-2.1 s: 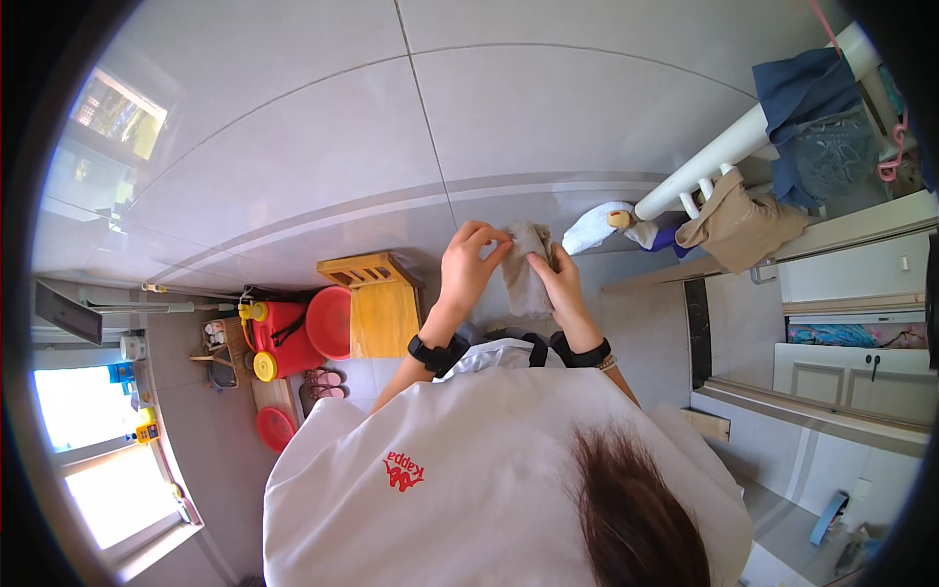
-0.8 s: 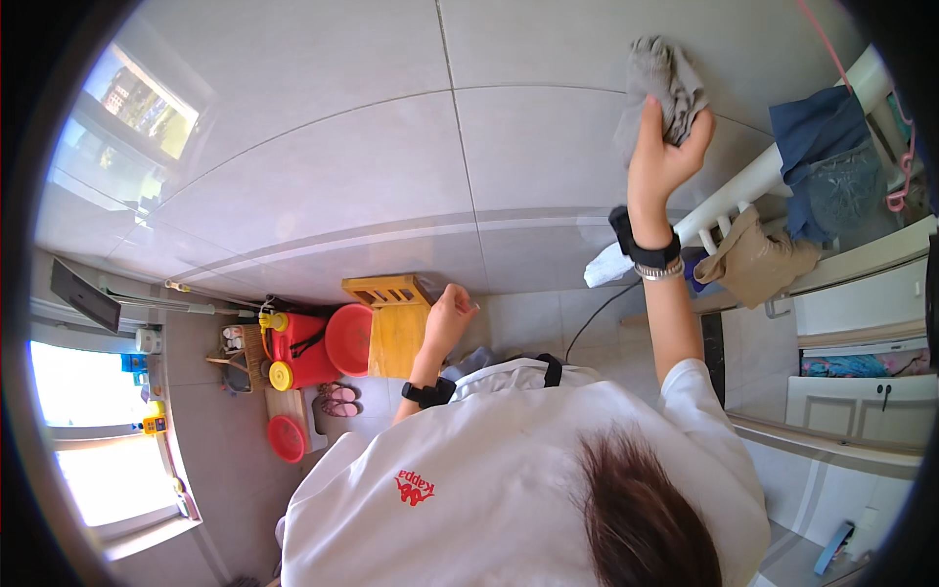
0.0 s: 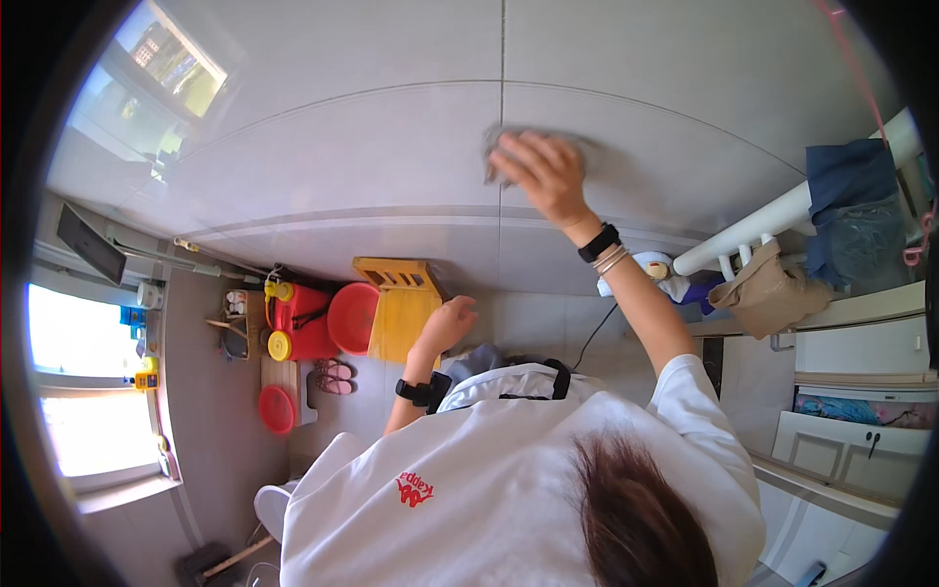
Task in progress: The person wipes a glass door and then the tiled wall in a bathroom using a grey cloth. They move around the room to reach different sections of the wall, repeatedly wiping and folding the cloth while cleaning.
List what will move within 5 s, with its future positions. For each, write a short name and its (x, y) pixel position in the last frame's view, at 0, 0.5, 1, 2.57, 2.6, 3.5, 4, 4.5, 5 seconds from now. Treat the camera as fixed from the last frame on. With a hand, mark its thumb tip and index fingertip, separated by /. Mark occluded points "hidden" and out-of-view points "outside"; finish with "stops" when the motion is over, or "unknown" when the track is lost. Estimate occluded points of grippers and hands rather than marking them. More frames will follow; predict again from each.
grey cloth: (525, 154) (511, 62) (534, 227) (496, 251) (498, 251) (452, 246) (494, 235) (475, 238) (518, 281)
left hand: (473, 319)/(470, 303) (439, 348)/(434, 340) (435, 350)/(430, 341) (422, 328)/(421, 322) (422, 328)/(421, 323) (429, 331)/(429, 325) (440, 328)/(441, 322) stops
right hand: (518, 164)/(500, 148) (501, 81)/(482, 59) (523, 243)/(507, 236) (496, 268)/(478, 263) (499, 269)/(481, 264) (451, 262)/(438, 259) (505, 249)/(489, 243) (464, 253)/(451, 248) (522, 286)/(511, 285)

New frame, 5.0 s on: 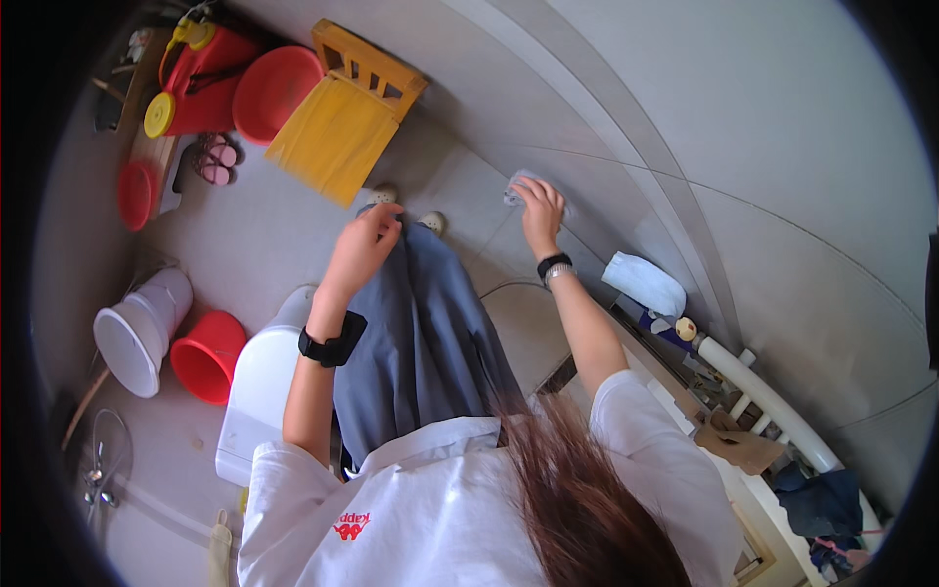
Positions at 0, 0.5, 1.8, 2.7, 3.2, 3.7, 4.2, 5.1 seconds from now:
grey cloth: (528, 189) (732, 265) (585, 217) (597, 222) (544, 140) (332, 40) (332, 41) (366, 51)
left hand: (397, 226)/(398, 211) (451, 226)/(453, 211) (436, 231)/(439, 218) (435, 234)/(438, 218) (356, 224)/(358, 208) (286, 203)/(290, 191) (238, 193)/(244, 182) (245, 167)/(251, 157)
right hand: (528, 198)/(516, 188) (730, 261)/(752, 279) (599, 217)/(598, 210) (608, 222)/(618, 220) (557, 143)/(579, 150) (353, 48)/(342, 33) (334, 50)/(319, 34) (384, 74)/(365, 42)

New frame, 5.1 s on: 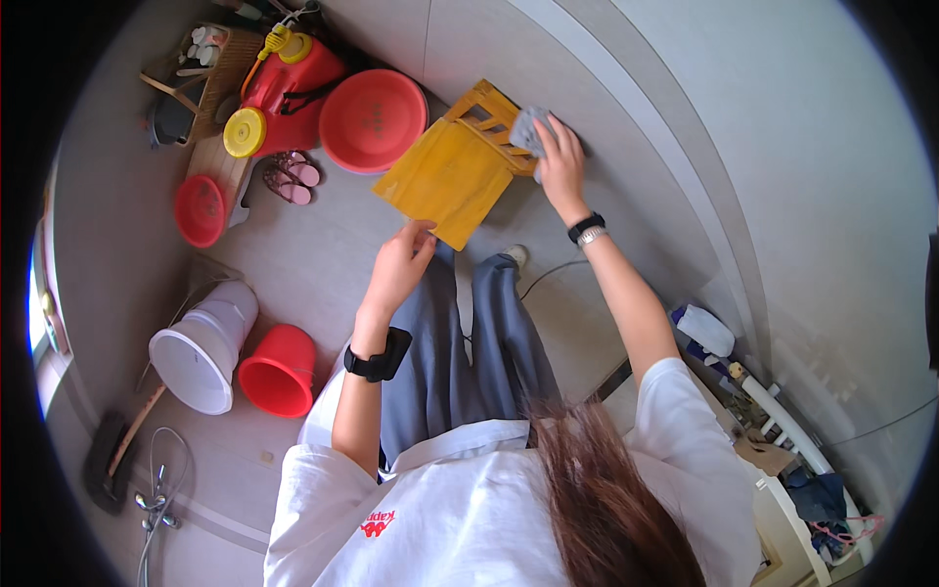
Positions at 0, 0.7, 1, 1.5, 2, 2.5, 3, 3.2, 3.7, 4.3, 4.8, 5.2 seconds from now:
grey cloth: (534, 132) (552, 167) (586, 225) (656, 313) (672, 310) (672, 299) hidden hidden (837, 196) hidden outside (878, 158)
left hand: (432, 241)/(432, 227) (449, 244)/(450, 229) (519, 263)/(517, 243) (670, 330)/(655, 265) (665, 301)/(652, 243) (682, 307)/(670, 244) unknown
right hand: (548, 158)/(539, 126) (560, 182)/(547, 160) (592, 226)/(601, 203) (683, 307)/(679, 278) (707, 306)/(704, 287) (709, 315)/(712, 276) (707, 310)/(704, 281) (705, 304)/(704, 282) (702, 291)/(696, 271) (706, 276)/(702, 257) (702, 282)/(695, 263) (713, 283)/(710, 263)

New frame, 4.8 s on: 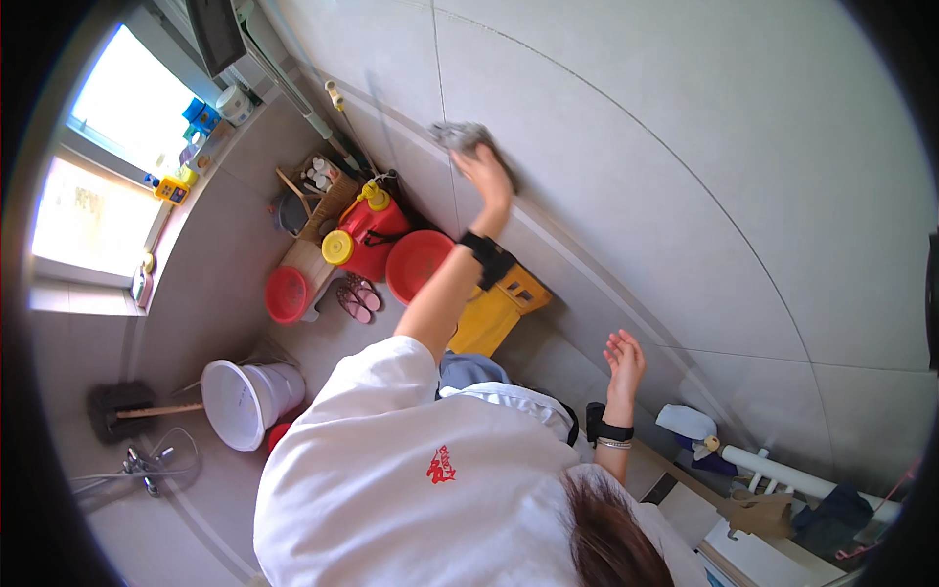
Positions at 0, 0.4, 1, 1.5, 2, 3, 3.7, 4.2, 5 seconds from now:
grey cloth: (471, 145) (602, 178) outside (431, 116) (457, 35) (374, 15) (628, 251) (580, 152) (590, 225)
left hand: (481, 149)/(452, 148) (635, 220)/(596, 165) outside (433, 110)/(419, 106) (492, 68)/(459, 24) (389, 22)/(365, 11) (635, 270)/(603, 234) (595, 177)/(563, 143) (586, 239)/(574, 209)
right hand: (625, 342)/(620, 331) (641, 346)/(639, 334) (619, 334)/(615, 324) (599, 342)/(595, 334) (607, 314)/(601, 306) (604, 346)/(602, 335) (667, 390)/(665, 380) (687, 402)/(687, 393) (693, 401)/(692, 392)

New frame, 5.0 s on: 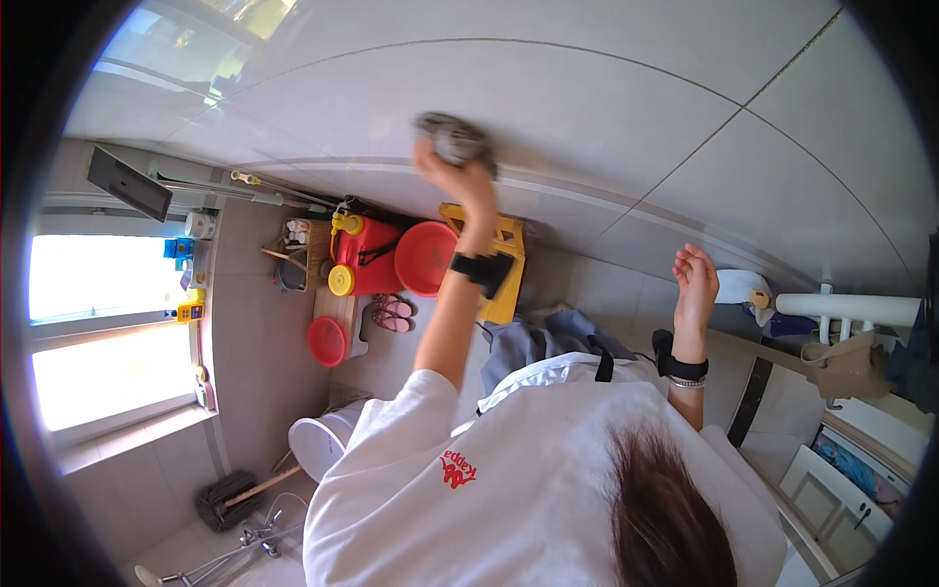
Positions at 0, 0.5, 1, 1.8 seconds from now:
grey cloth: (456, 141) (381, 159) (577, 197) (574, 276)
left hand: (464, 155)/(429, 139) (375, 154)/(354, 154) (578, 206)/(560, 182) (526, 254)/(553, 253)
right hand: (694, 257)/(687, 246) (675, 272)/(665, 265) (672, 272)/(664, 265) (599, 267)/(606, 257)

